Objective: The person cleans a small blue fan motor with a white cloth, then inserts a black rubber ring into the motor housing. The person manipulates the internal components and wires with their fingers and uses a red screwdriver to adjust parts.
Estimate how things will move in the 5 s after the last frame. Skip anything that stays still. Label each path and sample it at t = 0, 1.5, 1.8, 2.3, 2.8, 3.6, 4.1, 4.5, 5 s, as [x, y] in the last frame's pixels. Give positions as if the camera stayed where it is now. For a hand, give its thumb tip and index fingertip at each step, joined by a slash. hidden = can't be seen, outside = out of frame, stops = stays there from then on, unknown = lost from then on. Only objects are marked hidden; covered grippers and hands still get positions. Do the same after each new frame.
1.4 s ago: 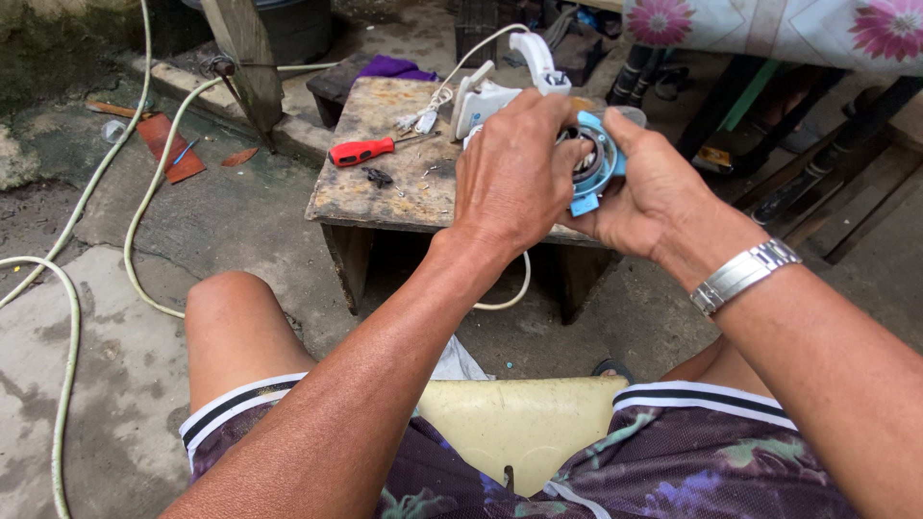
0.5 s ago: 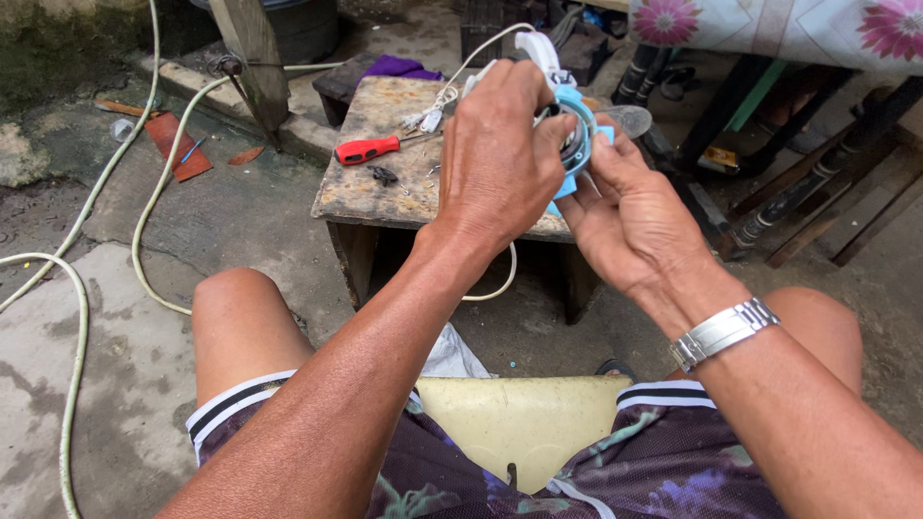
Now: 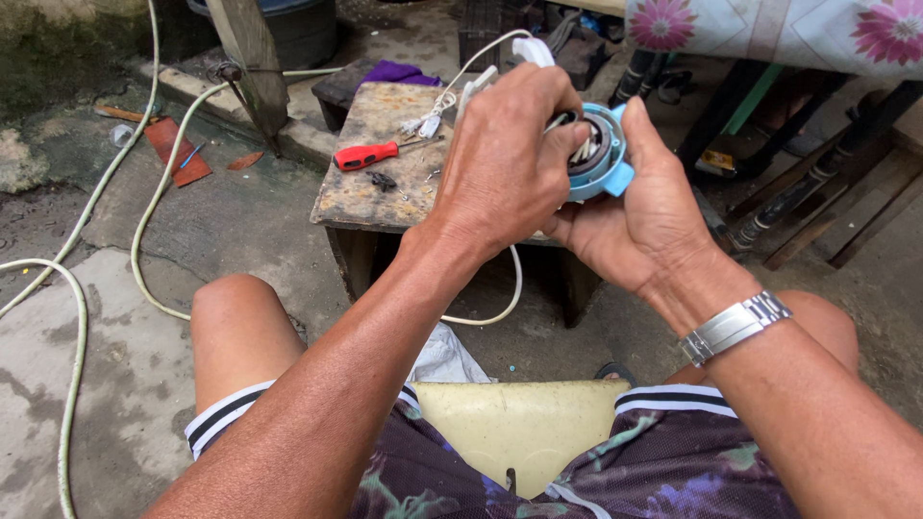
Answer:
blue fan motor housing with white wire: [588, 150] [613, 169] [610, 177] [610, 170] [615, 162] [671, 39] [655, 56] [654, 45] [635, 42]
black rubber ring: [583, 144] hidden hidden hidden [525, 132] [495, 204] [470, 238] [475, 236] [481, 236]
left hand: [581, 126]/[564, 116] [613, 168]/[588, 137] [611, 162]/[580, 137] [592, 116]/[553, 118] [502, 106]/[534, 131] [475, 183]/[497, 188] [445, 228]/[467, 236] [451, 233]/[469, 240] [459, 237]/[482, 238]
right hand: [640, 105]/[562, 119] [615, 109]/[568, 139] [612, 122]/[589, 147] [606, 107]/[572, 131] [631, 116]/[588, 140] outside/[630, 14] outside/[614, 31] outside/[613, 21] outside/[593, 13]

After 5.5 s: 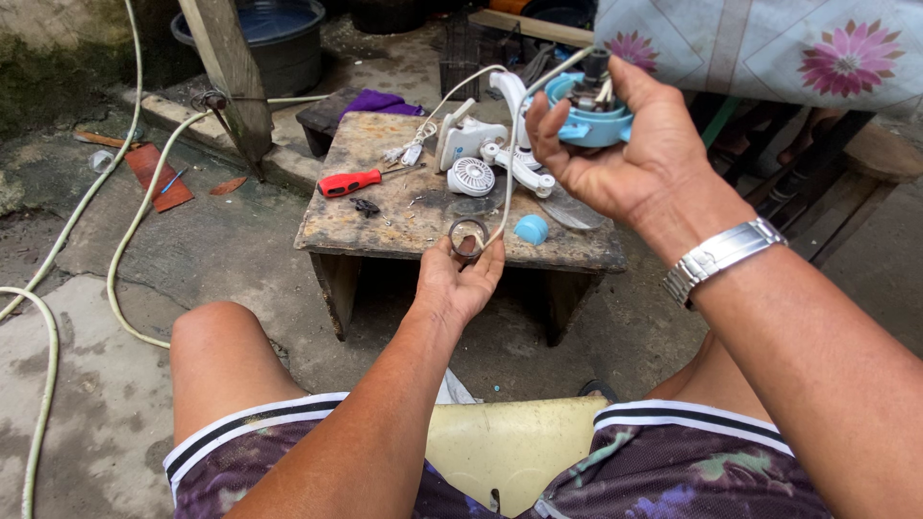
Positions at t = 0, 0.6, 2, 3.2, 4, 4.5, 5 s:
blue fan motor housing with white wire: [590, 110] [589, 122] [588, 165] [570, 187] [562, 185] stops
black rubber ring: [469, 238] [488, 211] [535, 170] [534, 182] [552, 185] [552, 176] [548, 184]
left hand: [446, 239]/[472, 240] [465, 199]/[497, 208] [533, 155]/[520, 128] [560, 184]/[525, 168] [569, 208]/[537, 152] [568, 195]/[540, 145] [573, 200]/[542, 157]
right hand: [613, 59]/[548, 90] [616, 79]/[562, 97] [651, 111]/[571, 133] [608, 124]/[551, 152] [601, 124]/[534, 151] [603, 121]/[540, 152] [588, 118]/[529, 158]

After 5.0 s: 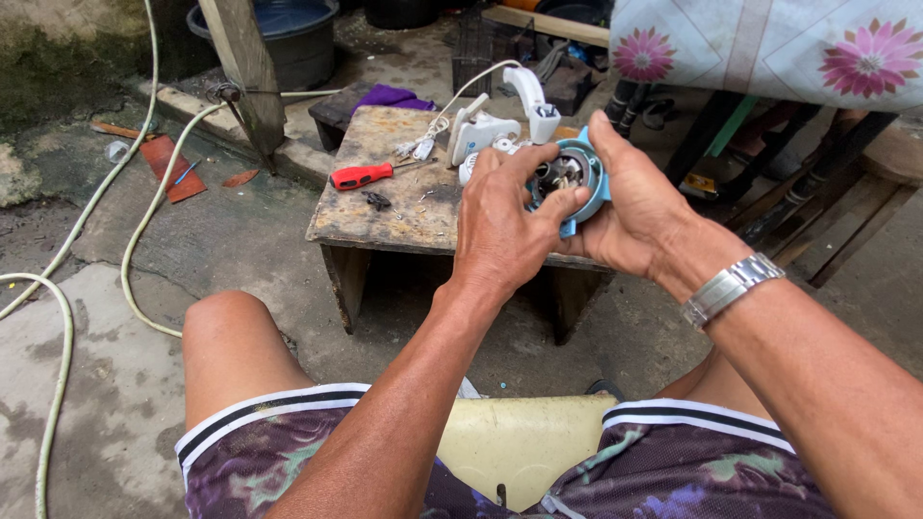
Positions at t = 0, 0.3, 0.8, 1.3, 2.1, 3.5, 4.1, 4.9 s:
blue fan motor housing with white wire: [568, 182] [565, 186] [577, 184] [578, 191] [583, 189] [572, 210] [567, 211] [552, 213]
black rubber ring: [558, 180] [557, 183] [573, 179] [573, 187] [576, 185] [568, 205] [564, 207] [549, 210]
left hand: [583, 197]/[552, 153] [579, 198]/[550, 157] [563, 196]/[544, 162] [572, 189]/[562, 160] [583, 209]/[576, 150] [562, 202]/[561, 172] [559, 188]/[544, 179] [545, 193]/[536, 178]
right hand: [600, 115]/[540, 154] [602, 124]/[540, 157] [618, 126]/[551, 159] [616, 135]/[554, 164] [618, 129]/[557, 158] [613, 159]/[545, 181] [610, 161]/[539, 177] [601, 180]/[568, 191]

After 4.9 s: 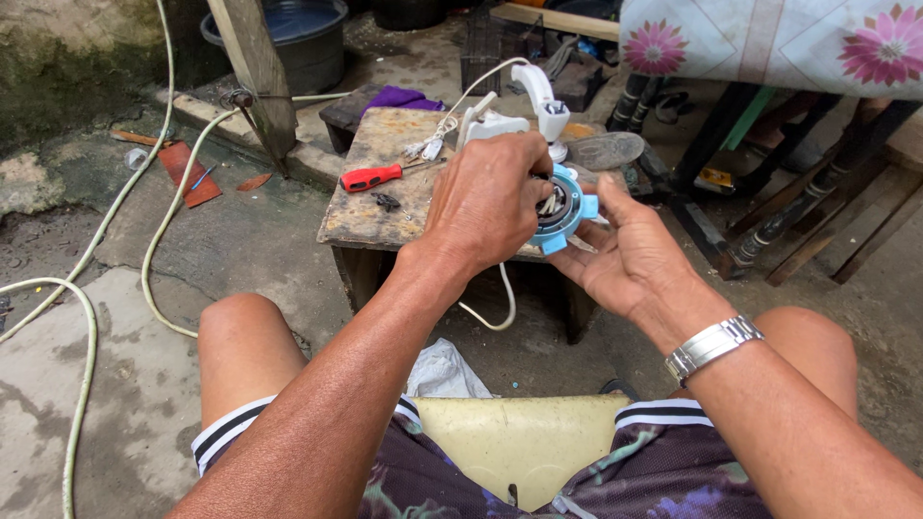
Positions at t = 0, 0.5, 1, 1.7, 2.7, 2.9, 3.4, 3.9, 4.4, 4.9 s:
blue fan motor housing with white wire: [557, 208] [564, 208] [568, 197] [567, 197] [557, 209] [557, 218] [552, 215] [543, 223] [541, 218] [550, 213]
black rubber ring: [552, 205] [558, 206] [566, 194] [565, 192] [554, 209] [554, 220] [551, 217] [543, 225] [539, 220] [545, 213]
left hand: [548, 188]/[539, 174] [552, 190]/[547, 175] [558, 184]/[548, 175] [549, 131]/[539, 158] [531, 181]/[522, 188] [533, 200]/[517, 198] [524, 196]/[529, 188] [519, 207]/[513, 203] [513, 205]/[508, 201] [551, 218]/[533, 189]
right hand: [605, 174]/[573, 186] [575, 192]/[554, 182] [551, 215]/[570, 164] [552, 216]/[578, 171] [578, 206]/[560, 189] [579, 215]/[562, 196] [580, 210]/[561, 195] [573, 217]/[553, 208] [568, 211]/[552, 198] [569, 208]/[557, 183]

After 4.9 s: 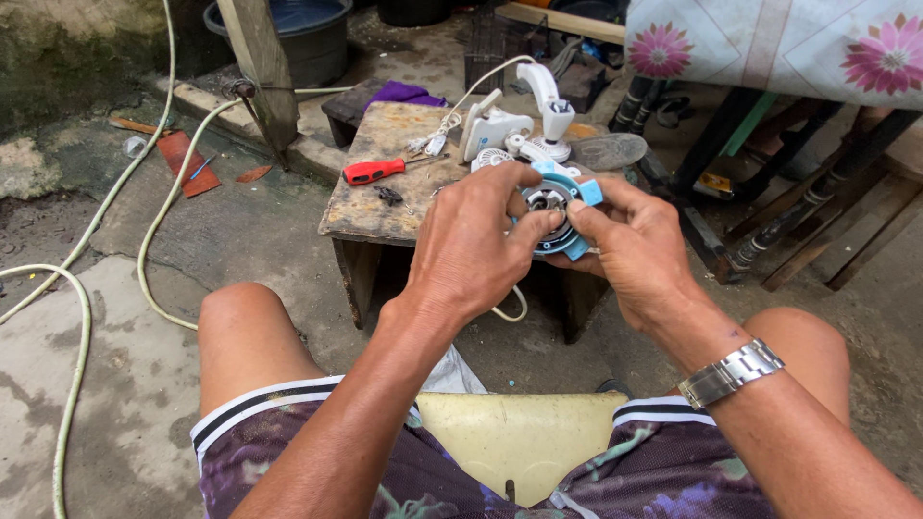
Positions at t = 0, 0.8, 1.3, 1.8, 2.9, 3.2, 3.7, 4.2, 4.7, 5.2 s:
blue fan motor housing with white wire: [554, 211] [539, 213] [524, 198] [533, 202] [539, 240] [539, 233] [542, 216] [544, 216] [550, 214] [559, 214]
black rubber ring: [549, 211] [534, 213] [518, 197] [531, 199] [534, 239] [534, 230] [539, 214] [539, 212] [546, 214] [553, 211]
left hand: [556, 215]/[538, 185] [528, 206]/[516, 190] [512, 187]/[498, 173] [521, 192]/[511, 177] [528, 232]/[514, 218] [528, 220]/[507, 212] [538, 207]/[516, 197] [540, 199]/[511, 193] [524, 216]/[544, 186] [548, 197]/[533, 180]
right hand: [573, 206]/[561, 181] [589, 193]/[574, 170] [568, 236]/[554, 288] [581, 204]/[558, 211] [558, 235]/[552, 239] [557, 230]/[550, 234] [570, 212]/[559, 212] [570, 212]/[560, 214] [580, 210]/[569, 209] [580, 203]/[564, 206]

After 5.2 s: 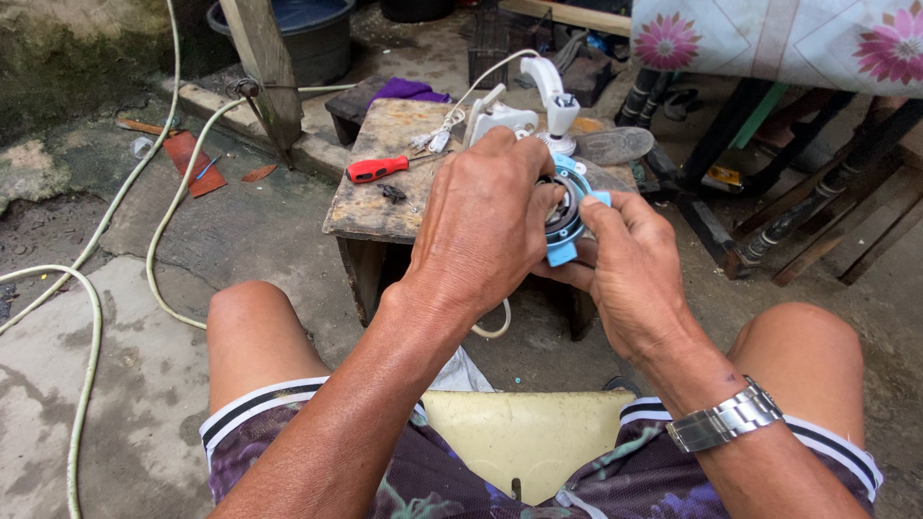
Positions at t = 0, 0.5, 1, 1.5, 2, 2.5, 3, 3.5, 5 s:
blue fan motor housing with white wire: [565, 211] [570, 201] [555, 200] [546, 206] [535, 213] [529, 204] [511, 211] stops
black rubber ring: [560, 208] [564, 203] [553, 198] [546, 206] [535, 211] [529, 202] [511, 211] [511, 222] [511, 214]
left hand: [554, 193]/[539, 176] [571, 177]/[542, 165] [519, 164]/[513, 163] [513, 186]/[503, 178] [503, 198]/[494, 187] [503, 192]/[499, 187] [493, 194]/[491, 201] [494, 207]/[489, 211] [490, 198]/[485, 218]
right hand: [587, 200]/[571, 203] [590, 188]/[571, 183] [595, 185]/[571, 188] [581, 193]/[567, 189] [565, 206]/[538, 207] [558, 196]/[531, 201] [532, 205]/[517, 211] [528, 219]/[523, 228] [522, 218]/[515, 228]

